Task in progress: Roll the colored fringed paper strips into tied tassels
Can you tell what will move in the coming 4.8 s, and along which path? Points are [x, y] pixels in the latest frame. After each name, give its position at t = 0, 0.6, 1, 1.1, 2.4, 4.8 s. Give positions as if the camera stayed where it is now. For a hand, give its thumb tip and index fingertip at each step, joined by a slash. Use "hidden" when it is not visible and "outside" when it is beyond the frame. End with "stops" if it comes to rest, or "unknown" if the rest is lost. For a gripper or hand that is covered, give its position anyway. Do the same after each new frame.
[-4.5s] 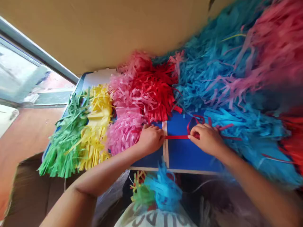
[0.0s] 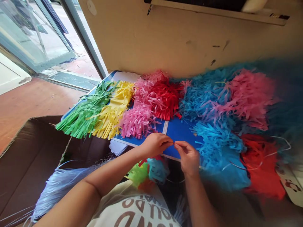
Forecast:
red fringed paper tassel: [159, 158] [163, 161] [160, 159] [159, 158] [162, 156] [145, 156]
thin white string: [259, 165] [259, 165] [259, 165] [259, 165] [184, 148] hidden
left hand: [172, 143]/[173, 145] [177, 154]/[176, 148] [177, 143]/[174, 143] [177, 142]/[174, 143] [173, 138]/[170, 139] [175, 72]/[173, 72]
right hand: [176, 144]/[175, 143] [176, 148]/[176, 149] [178, 145]/[176, 144] [178, 144]/[176, 144] [189, 151]/[188, 152] unknown

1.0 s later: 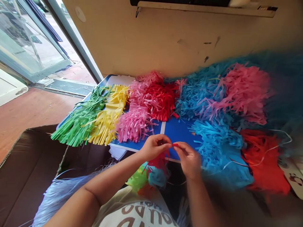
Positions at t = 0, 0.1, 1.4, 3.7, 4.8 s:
red fringed paper tassel: [160, 161] [160, 160] [163, 158] [145, 158] [145, 158]
thin white string: [260, 161] [260, 161] [179, 150] hidden hidden
left hand: [173, 145]/[171, 145] [174, 144]/[171, 145] [168, 141]/[166, 141] [169, 72]/[167, 72] [173, 82]/[176, 83]
right hand: [175, 146]/[173, 146] [175, 146]/[173, 146] [186, 152]/[185, 154] unknown

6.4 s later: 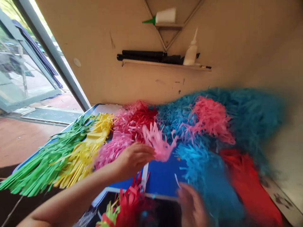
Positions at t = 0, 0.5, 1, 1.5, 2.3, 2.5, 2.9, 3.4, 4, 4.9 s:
pink fringed paper tassel: [160, 144] [137, 216] [141, 207] [141, 213] [142, 220] [141, 220] [134, 217] [135, 213] [136, 214] [143, 213]
thin white string: [178, 182] [153, 184] [152, 181] [159, 189] [159, 191] [161, 192] [165, 183] [163, 193] [163, 190] hidden
left hand: [148, 153]/[155, 155] [140, 187]/[142, 184] [145, 188]/[145, 186] [149, 196]/[148, 193] [149, 201]/[148, 198] [149, 202]/[148, 196] [142, 196]/[146, 195] [142, 190]/[144, 190] [144, 191]/[145, 191] outside
right hand: [171, 190]/[171, 180] [138, 191]/[137, 191] [145, 183]/[146, 183] [151, 192]/[150, 192] [153, 195]/[151, 193] [153, 194]/[151, 193] [155, 192]/[155, 190] [157, 198]/[158, 193] [155, 201]/[157, 196] unknown

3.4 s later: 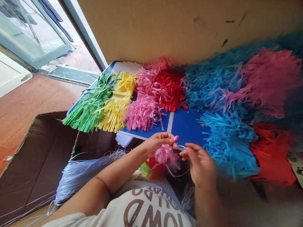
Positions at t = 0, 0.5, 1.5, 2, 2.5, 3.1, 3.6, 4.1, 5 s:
pink fringed paper tassel: [167, 154] [168, 155] [167, 156] [161, 164] stops
thin white string: [182, 147] [182, 145] hidden hidden [128, 151] stops
left hand: [177, 141]/[175, 141] [178, 142]/[176, 142] [160, 171]/[156, 173] [118, 98]/[121, 101] [121, 100]/[122, 100] [124, 102]/[125, 104] [126, 102]/[128, 104] [122, 98]/[123, 99] [120, 96]/[120, 97]

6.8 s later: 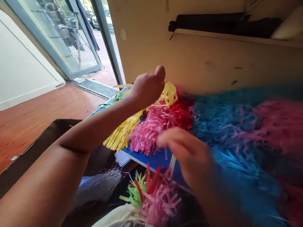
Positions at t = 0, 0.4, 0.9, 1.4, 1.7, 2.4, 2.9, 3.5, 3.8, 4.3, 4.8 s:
yellow fringed paper strip: [167, 93] [182, 131] [188, 149] [186, 154] [187, 152] [188, 152] [193, 153] [190, 150] [187, 152] stops
left hand: [161, 81]/[161, 78] [174, 135]/[180, 133] [180, 157]/[180, 155] [174, 155]/[174, 157] [181, 152]/[178, 150] [181, 144]/[178, 143] [184, 144]/[184, 144] [183, 150]/[180, 152] [177, 151]/[175, 152] [175, 147]/[170, 150] [180, 151]/[177, 152]

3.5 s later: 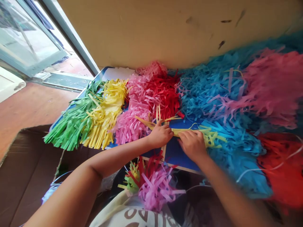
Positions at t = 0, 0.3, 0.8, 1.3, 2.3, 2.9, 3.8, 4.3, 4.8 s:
yellow fringed paper strip: [178, 132] [175, 135] [174, 135] [173, 134] [175, 139] stops
left hand: [171, 134]/[169, 136] [166, 137]/[164, 138] [164, 133]/[159, 137] [168, 136]/[166, 137] [163, 137]/[161, 138] [163, 135]/[161, 136] [167, 138]/[165, 138] [170, 138]/[169, 139] [166, 138]/[164, 139]
right hand: [182, 138]/[180, 135] [185, 138]/[183, 139] [183, 133]/[183, 135] [179, 137]/[177, 138] [186, 140]/[186, 143] [186, 139]/[188, 141] [182, 140]/[179, 141] [182, 140]/[180, 142] [184, 140]/[184, 143]

